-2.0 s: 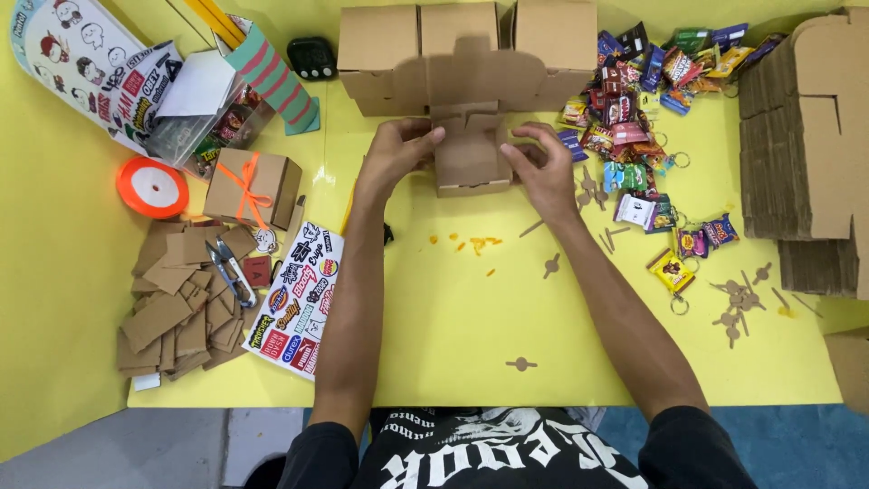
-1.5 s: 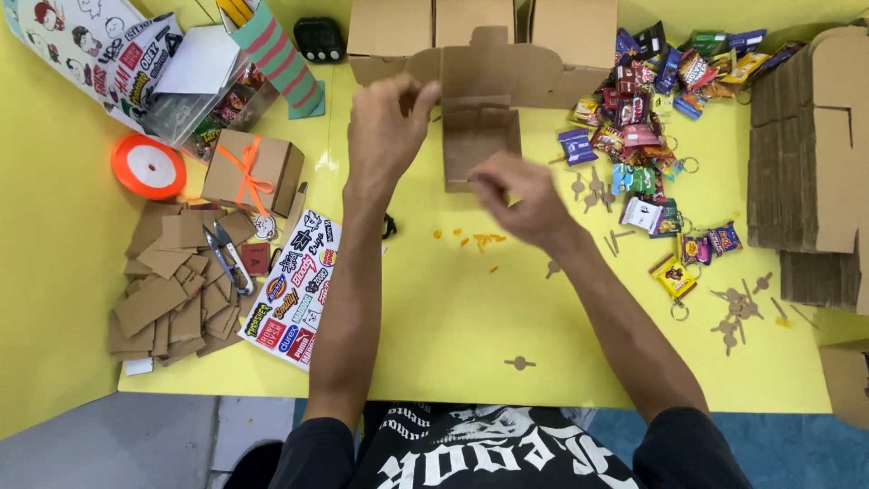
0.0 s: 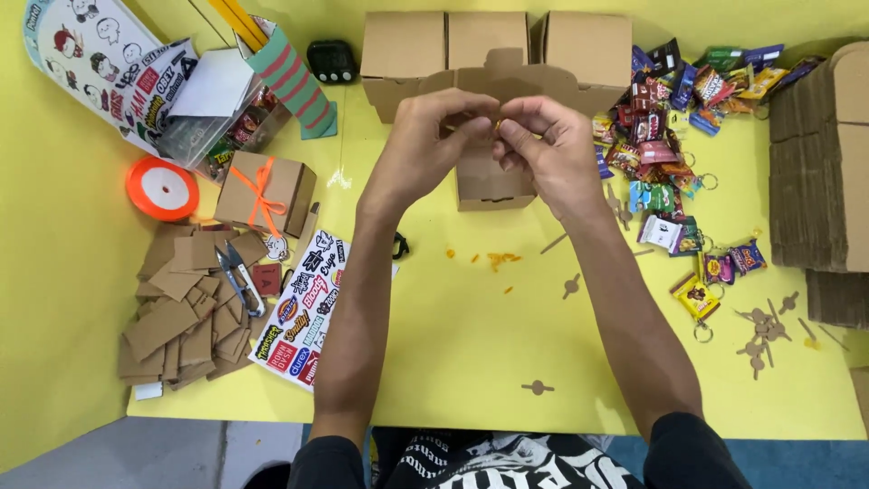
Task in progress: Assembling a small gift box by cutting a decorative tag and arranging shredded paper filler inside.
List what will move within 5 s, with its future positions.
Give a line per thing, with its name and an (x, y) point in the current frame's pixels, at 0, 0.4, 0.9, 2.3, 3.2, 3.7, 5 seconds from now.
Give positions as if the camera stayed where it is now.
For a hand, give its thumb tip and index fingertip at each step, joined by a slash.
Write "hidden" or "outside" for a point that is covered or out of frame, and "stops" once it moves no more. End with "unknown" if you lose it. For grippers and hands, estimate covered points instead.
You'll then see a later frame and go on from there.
yellow paper shred: (497, 124) (513, 127) (510, 122) (519, 132) (506, 135) (491, 139) (515, 126)
left hand: (486, 123)/(499, 111) (510, 128)/(512, 132) (507, 118)/(509, 125) (513, 130)/(515, 142) (498, 137)/(501, 150) (488, 135)/(491, 149) (522, 132)/(518, 147)
right hand: (500, 122)/(499, 114) (515, 120)/(516, 118) (512, 131)/(510, 124) (541, 104)/(537, 122) (513, 129)/(510, 141) (505, 144)/(509, 166) (520, 117)/(511, 142)

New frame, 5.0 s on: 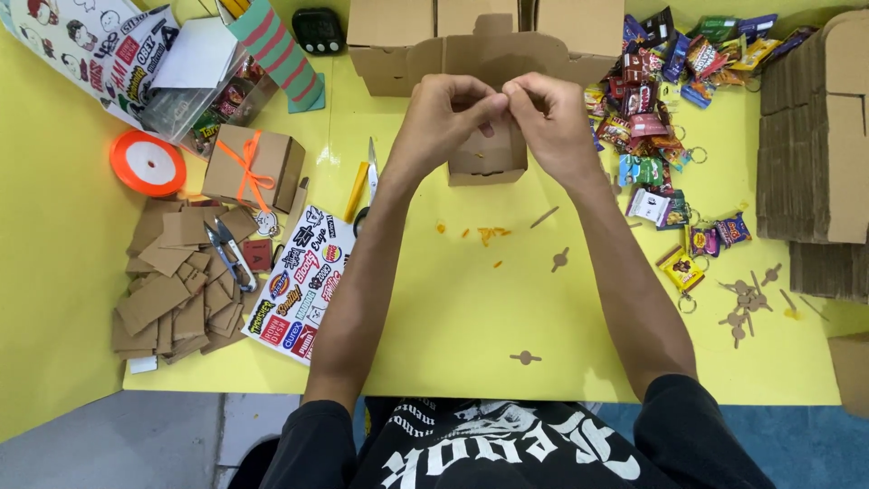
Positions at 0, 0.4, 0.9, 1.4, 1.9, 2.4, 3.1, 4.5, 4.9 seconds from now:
yellow paper shred: (501, 94) (494, 95) (481, 123) (476, 133) hidden hidden hidden hidden hidden
yellow paper shred: (466, 232) (466, 232) (466, 232) (466, 232) (466, 232) (459, 223) (507, 83) (505, 86) (500, 82)
left hand: (508, 99)/(505, 115) (486, 94)/(490, 107) (473, 124)/(469, 139) (474, 138)/(470, 143) (465, 142)/(472, 143) (471, 126)/(476, 135) (512, 96)/(513, 76) (511, 85)/(514, 80) (505, 77)/(511, 78)
right hand: (507, 84)/(498, 111) (502, 90)/(498, 108) (496, 120)/(494, 124) (481, 134)/(492, 136) (468, 237)/(471, 233) (461, 226)/(476, 237) (507, 86)/(499, 96) (511, 80)/(497, 97) (507, 75)/(496, 95)

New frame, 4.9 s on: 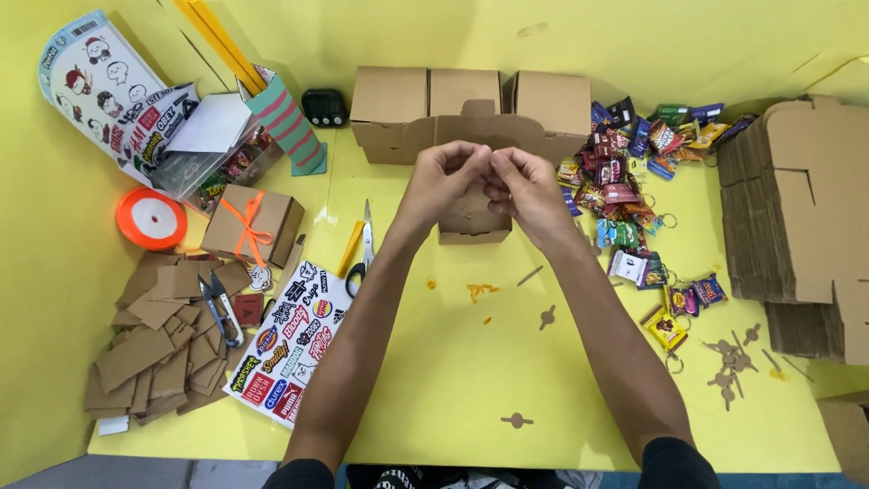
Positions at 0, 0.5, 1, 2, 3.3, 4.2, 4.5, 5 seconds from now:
yellow paper shred: (489, 156) (497, 161) (467, 168) (482, 174) (474, 175) (476, 179) (466, 178) (480, 179)
left hand: (493, 153)/(498, 153) (488, 174)/(495, 174) (456, 182)/(464, 183) (457, 174)/(463, 179) (477, 173)/(482, 159) (456, 190)/(461, 203) (464, 186)/(471, 195) (469, 194)/(473, 206)
right hand: (495, 151)/(486, 167) (520, 139)/(503, 150) (495, 187)/(494, 165) (513, 167)/(505, 174) (478, 175)/(469, 173) (496, 160)/(493, 156) (467, 177)/(461, 168) (490, 163)/(487, 176)

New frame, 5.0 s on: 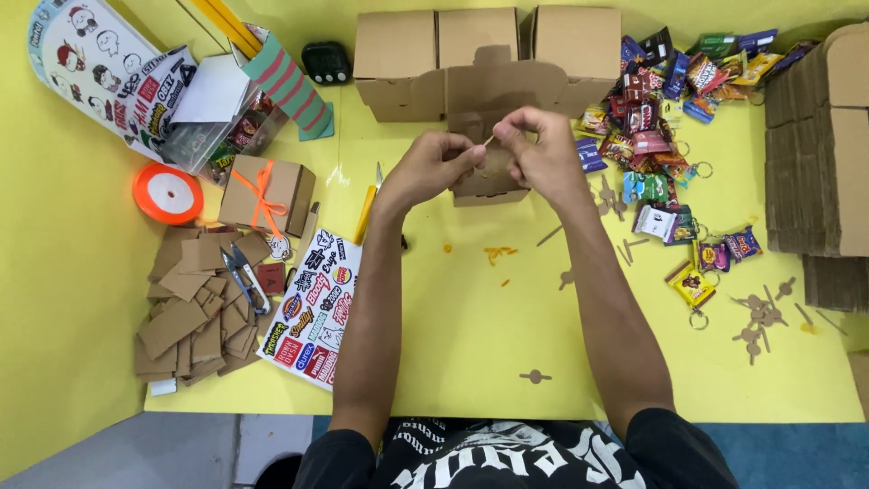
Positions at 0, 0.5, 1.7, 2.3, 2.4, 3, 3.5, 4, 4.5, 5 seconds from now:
yellow paper shred: (489, 140) (475, 150) (480, 142) (475, 143) (474, 145) (475, 140) (469, 146) (486, 132) (469, 144) (466, 144)
left hand: (478, 156)/(483, 169) (471, 158)/(476, 169) (466, 150)/(473, 155) (458, 148)/(466, 152) (454, 147)/(460, 151) (458, 147)/(465, 151) (462, 150)/(470, 154) (465, 148)/(467, 163) (456, 146)/(462, 150) (464, 149)/(472, 157)
right hand: (499, 121)/(497, 135) (483, 144)/(480, 148) (470, 160)/(463, 113) (494, 143)/(487, 144) (495, 147)/(486, 130) (491, 137)/(482, 140) (472, 149)/(467, 150) (470, 147)/(491, 93) (485, 138)/(477, 139) (468, 153)/(459, 145)

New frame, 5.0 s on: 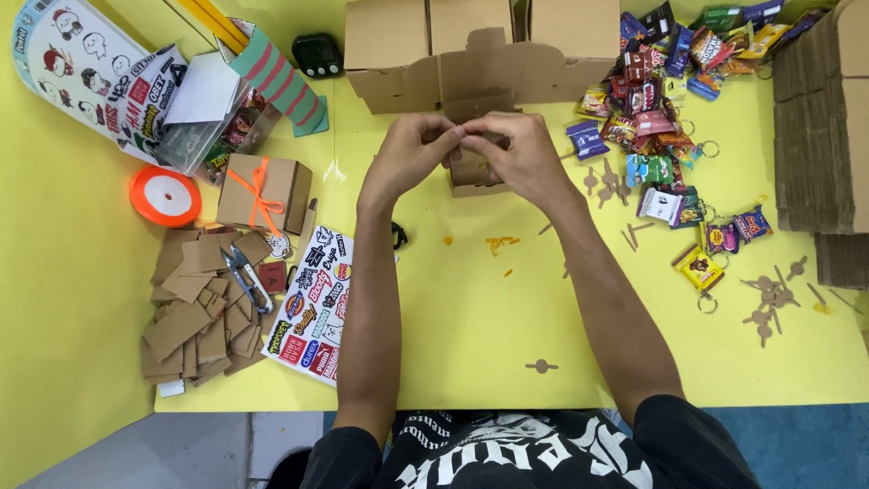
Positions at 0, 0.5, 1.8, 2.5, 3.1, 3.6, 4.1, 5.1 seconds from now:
left hand: (459, 136)/(468, 144) (445, 134)/(448, 139) (459, 135)/(466, 142) (457, 139)/(464, 146) (457, 136)/(464, 143) (448, 133)/(455, 140) (457, 141)/(462, 150) (462, 144)/(463, 160)
right hand: (463, 140)/(454, 132) (481, 123)/(471, 124) (466, 131)/(461, 131) (463, 143)/(457, 135) (459, 135)/(455, 128) (490, 113)/(480, 107) (469, 132)/(467, 138) (495, 104)/(491, 112)

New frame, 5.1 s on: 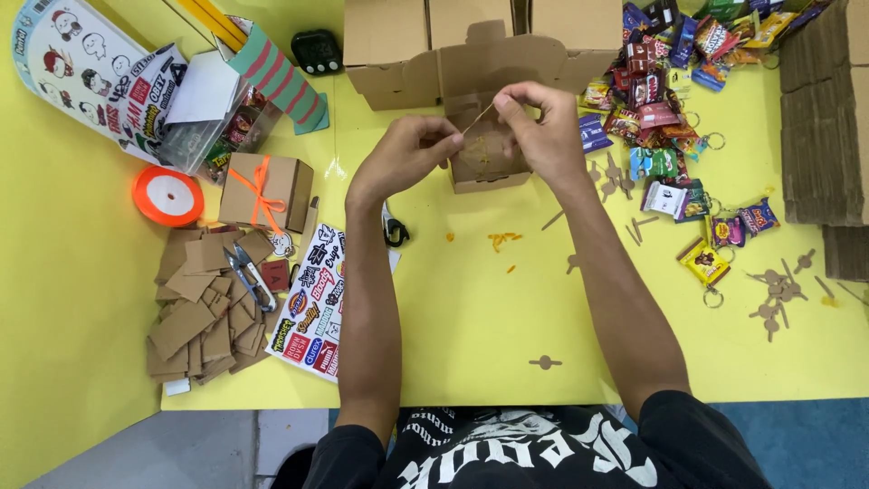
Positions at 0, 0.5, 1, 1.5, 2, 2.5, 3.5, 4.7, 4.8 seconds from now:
yellow paper shred: (478, 117) (458, 128) (488, 104) (479, 119) (479, 124) (489, 105) (474, 124) (468, 131) (471, 124)
left hand: (463, 138)/(464, 154) (456, 135)/(459, 136) (466, 120)/(472, 128) (456, 126)/(457, 134) (458, 125)/(451, 121) (465, 131)/(464, 124) (459, 128)/(460, 122) (464, 136)/(468, 125) (460, 133)/(463, 132)
right hand: (495, 97)/(492, 106) (466, 122)/(464, 126) (515, 90)/(513, 97) (512, 108)/(510, 116) (505, 111)/(506, 114) (513, 81)/(516, 90) (486, 102)/(486, 114) (473, 118)/(470, 127) (475, 114)/(480, 126)

